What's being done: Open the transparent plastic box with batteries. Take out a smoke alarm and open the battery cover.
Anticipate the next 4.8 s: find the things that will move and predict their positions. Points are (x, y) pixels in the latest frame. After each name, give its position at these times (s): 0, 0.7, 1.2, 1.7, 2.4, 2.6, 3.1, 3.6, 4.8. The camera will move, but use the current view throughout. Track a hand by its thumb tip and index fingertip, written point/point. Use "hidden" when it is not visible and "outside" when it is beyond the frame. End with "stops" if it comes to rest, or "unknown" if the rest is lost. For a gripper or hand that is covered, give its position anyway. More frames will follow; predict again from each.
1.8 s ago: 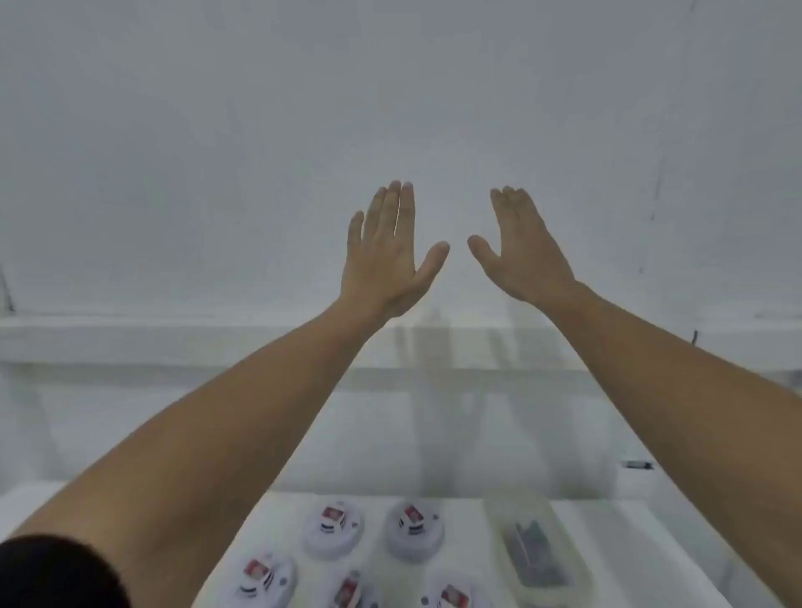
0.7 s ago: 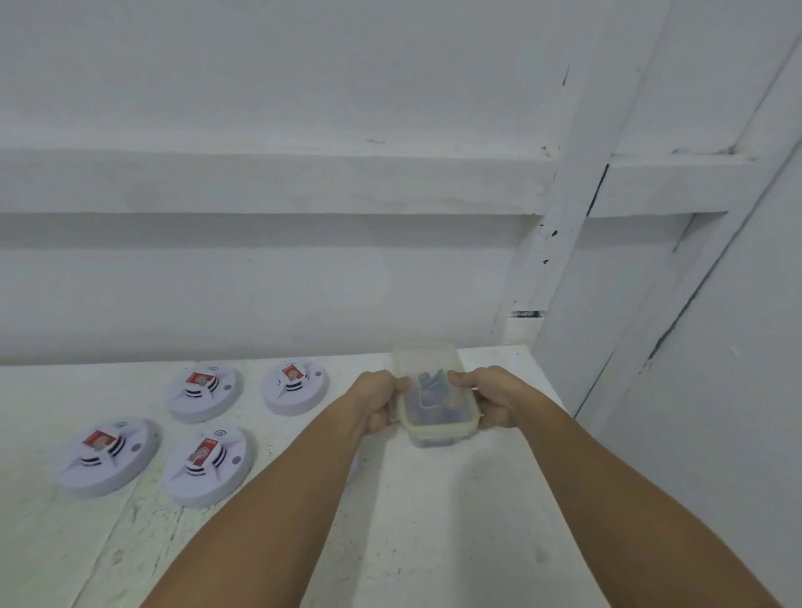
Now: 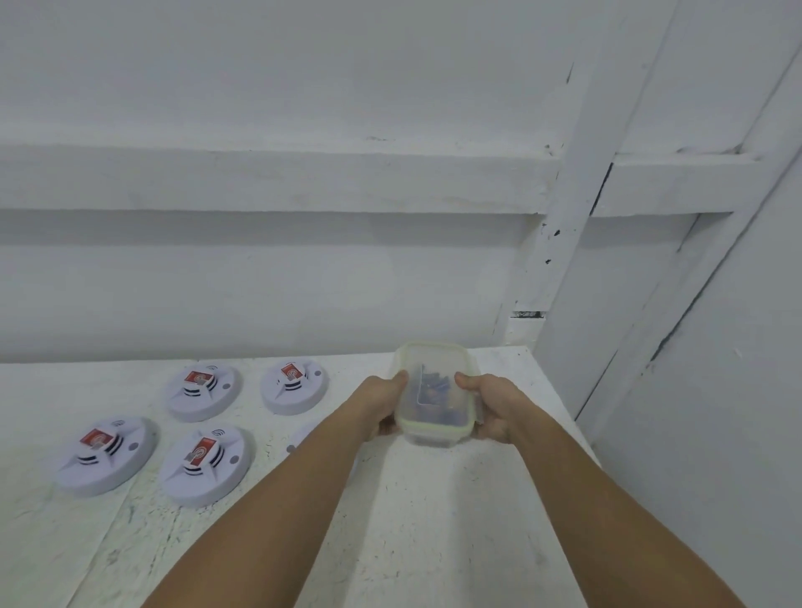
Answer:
clear lid with green rim: (435, 390) (433, 386) (436, 386) (436, 385) (461, 463) (460, 496) (468, 498) (478, 496) (478, 496)
white round smoke alarm: (313, 446) (313, 446) (313, 446) (313, 446) (313, 446) (313, 446) (313, 446) (316, 460) (261, 552)
left hand: (404, 372)/(409, 394) (396, 383)/(387, 388) (398, 387)/(391, 387) (395, 381)/(372, 381) (384, 457)/(388, 463) (400, 511)/(394, 501) (390, 519)/(381, 504) (315, 475)/(296, 444) (252, 599)/(271, 500)
right hand: (452, 380)/(446, 387) (478, 375)/(477, 389) (472, 383)/(473, 384) (475, 374)/(499, 373) (529, 433)/(521, 445) (514, 500)/(519, 481) (513, 505)/(504, 476) (343, 466)/(352, 460) (317, 582)/(290, 539)

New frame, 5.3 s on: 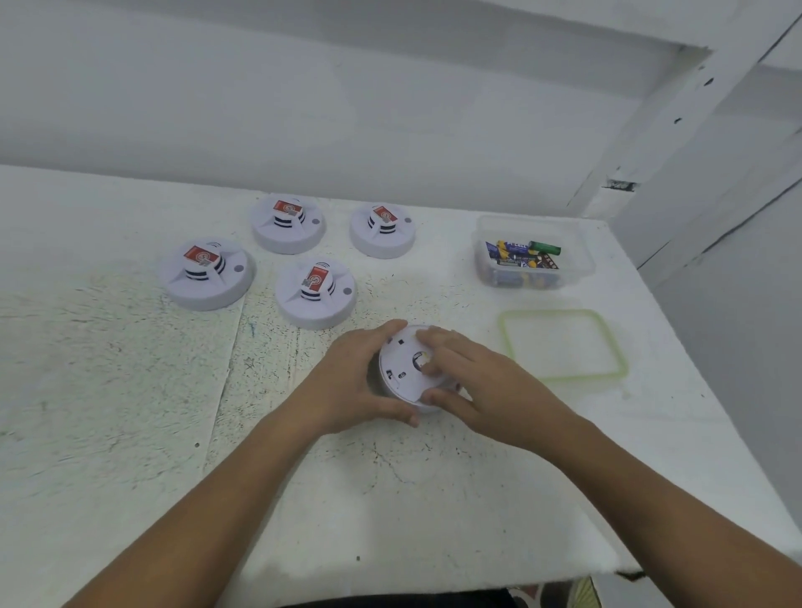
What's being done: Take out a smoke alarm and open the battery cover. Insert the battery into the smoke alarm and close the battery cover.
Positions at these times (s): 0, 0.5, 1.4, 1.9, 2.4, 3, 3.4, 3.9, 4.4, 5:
white round smoke alarm: (419, 367) (418, 363) (423, 362) (425, 364) (421, 371) (416, 368) (425, 367) (431, 364) (437, 365) (429, 366)
white battery cover plate: (420, 361) (419, 358) (446, 288) (427, 286) (451, 296) stops
blue and yellow battery: hidden hidden (411, 369) (411, 369) (408, 371) (403, 354) (434, 344) (526, 320) (525, 324) (523, 329)
right hand: (422, 390)/(426, 370) (427, 385)/(404, 338) (435, 305)/(442, 262) (430, 284)/(424, 267) (412, 351)/(400, 353) (402, 352)/(410, 348) (423, 354)/(431, 340) (533, 317)/(544, 323) (506, 321)/(503, 322) (435, 368)/(416, 374)

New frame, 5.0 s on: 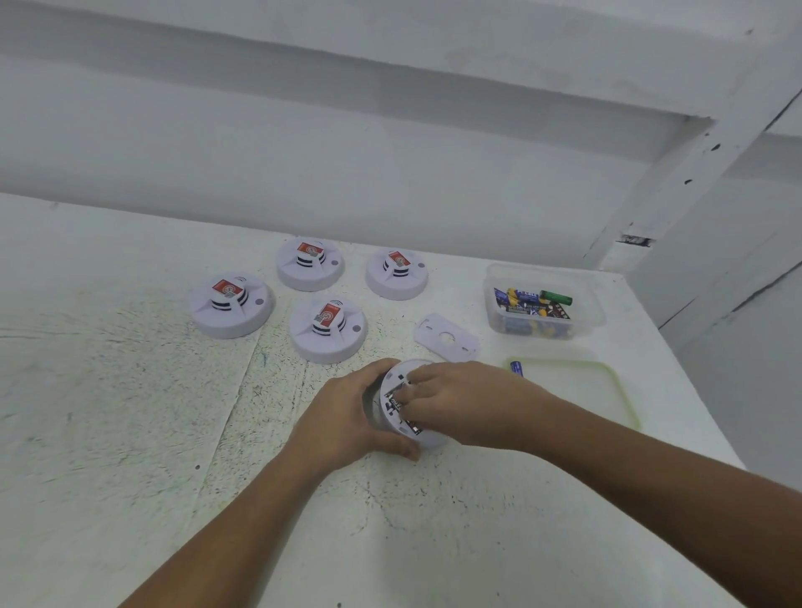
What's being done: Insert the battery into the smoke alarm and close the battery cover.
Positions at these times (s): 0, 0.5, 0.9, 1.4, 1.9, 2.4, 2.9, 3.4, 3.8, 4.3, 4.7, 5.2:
black and silver battery: (402, 411) (399, 407) (398, 402) (534, 360) (530, 376) stops
blue and yellow battery: hidden hidden hidden hidden hidden hidden (505, 297) (425, 353) (407, 401) stops
left hand: (423, 463)/(418, 378) (419, 462)/(417, 375) (419, 462)/(415, 373) (425, 454)/(414, 364) (428, 451)/(412, 360) (428, 449)/(417, 366) (427, 447)/(413, 363) (430, 448)/(417, 370) (428, 446)/(415, 368) (416, 441)/(419, 366) stops
right hand: (433, 410)/(414, 414) (434, 440)/(420, 421) (417, 414)/(415, 420) (539, 367)/(534, 364) (539, 368)/(530, 371) (530, 290)/(515, 290) (519, 296)/(521, 298) (444, 350)/(435, 348) (418, 408)/(409, 401) (418, 413)/(404, 400) stops

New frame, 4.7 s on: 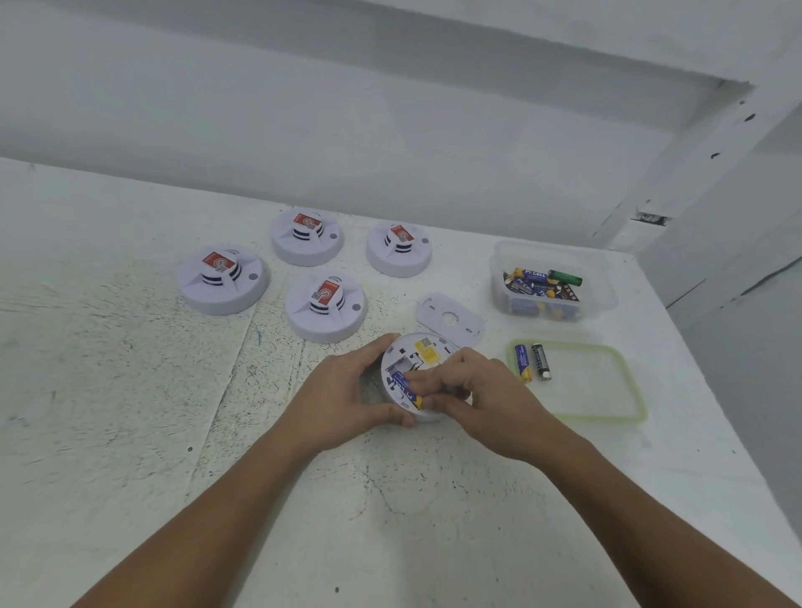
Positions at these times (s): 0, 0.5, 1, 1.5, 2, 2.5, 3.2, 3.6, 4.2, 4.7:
blue and yellow battery: hidden hidden hidden hidden (523, 273) (440, 322) (419, 379) stops
right hand: (424, 396)/(404, 381) (419, 396)/(402, 382) (417, 400)/(398, 383) (542, 262)/(519, 257) (542, 271)/(521, 272) (436, 320)/(437, 306) (404, 356)/(403, 357) (400, 363)/(404, 362) (399, 368)/(406, 367) (440, 331)/(448, 320)

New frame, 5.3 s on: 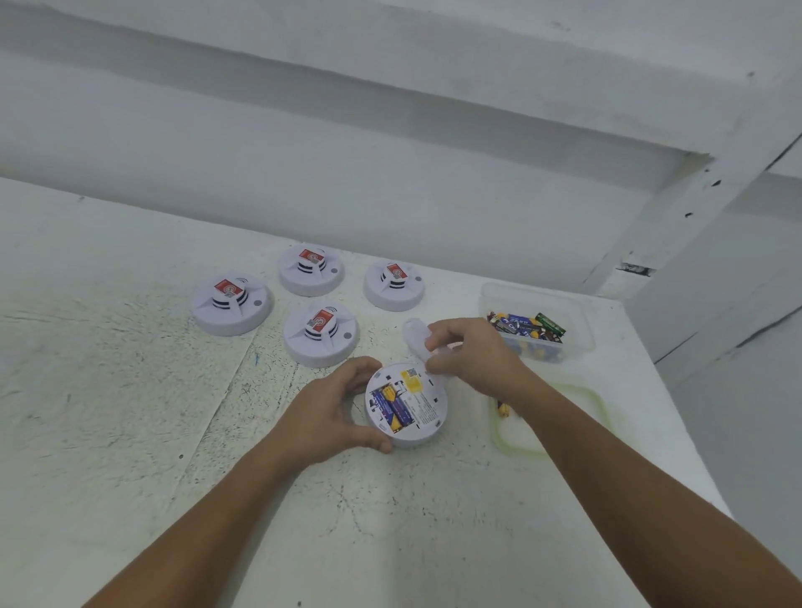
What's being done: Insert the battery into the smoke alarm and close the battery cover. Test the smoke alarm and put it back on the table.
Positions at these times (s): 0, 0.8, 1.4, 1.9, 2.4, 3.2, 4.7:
white round smoke alarm: (406, 404) (407, 406) (405, 407) (405, 406) (403, 404) (404, 405) (424, 331)
white battery cover plate: (422, 341) (407, 399) (405, 394) (404, 389) (407, 385) (413, 394) hidden
left hand: (396, 455)/(387, 372) (391, 455)/(391, 373) (395, 452)/(395, 370) (394, 452)/(394, 370) (397, 452)/(395, 369) (396, 452)/(393, 374) (388, 338)/(393, 328)
right hand: (426, 366)/(429, 352) (428, 413)/(408, 403) (434, 413)/(410, 405) (415, 417)/(413, 411) (410, 416)/(400, 400) (425, 433)/(401, 384) (453, 324)/(434, 311)

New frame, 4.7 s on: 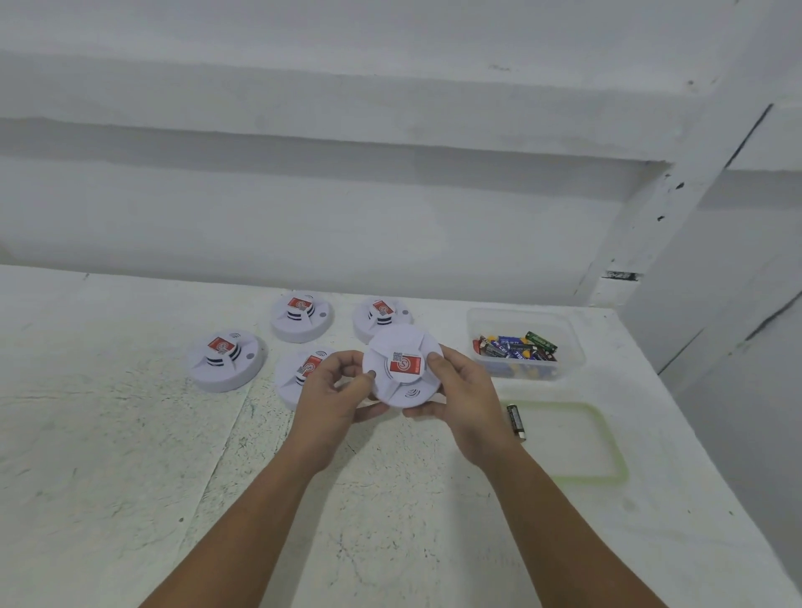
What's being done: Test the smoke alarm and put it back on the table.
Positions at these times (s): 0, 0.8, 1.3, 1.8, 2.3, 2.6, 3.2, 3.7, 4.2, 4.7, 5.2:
white round smoke alarm: (403, 365) (387, 342) (392, 346) (395, 350) (394, 349) (396, 349) (396, 351) (400, 350) (404, 361) (413, 375) (407, 376)
left hand: (369, 376)/(373, 366) (355, 355)/(359, 335) (361, 360)/(363, 326) (363, 362)/(366, 328) (364, 362)/(367, 328) (364, 362)/(367, 329) (366, 360)/(366, 333) (368, 360)/(365, 338) (377, 364)/(375, 341) (380, 372)/(388, 364) (348, 367)/(350, 348)
right hand: (430, 355)/(412, 344) (412, 342)/(395, 333) (416, 353)/(407, 332) (418, 355)/(411, 336) (418, 354)/(413, 333) (418, 355)/(413, 335) (420, 357)/(416, 336) (422, 356)/(420, 335) (426, 366)/(417, 351) (437, 373)/(443, 389) (436, 371)/(425, 365)

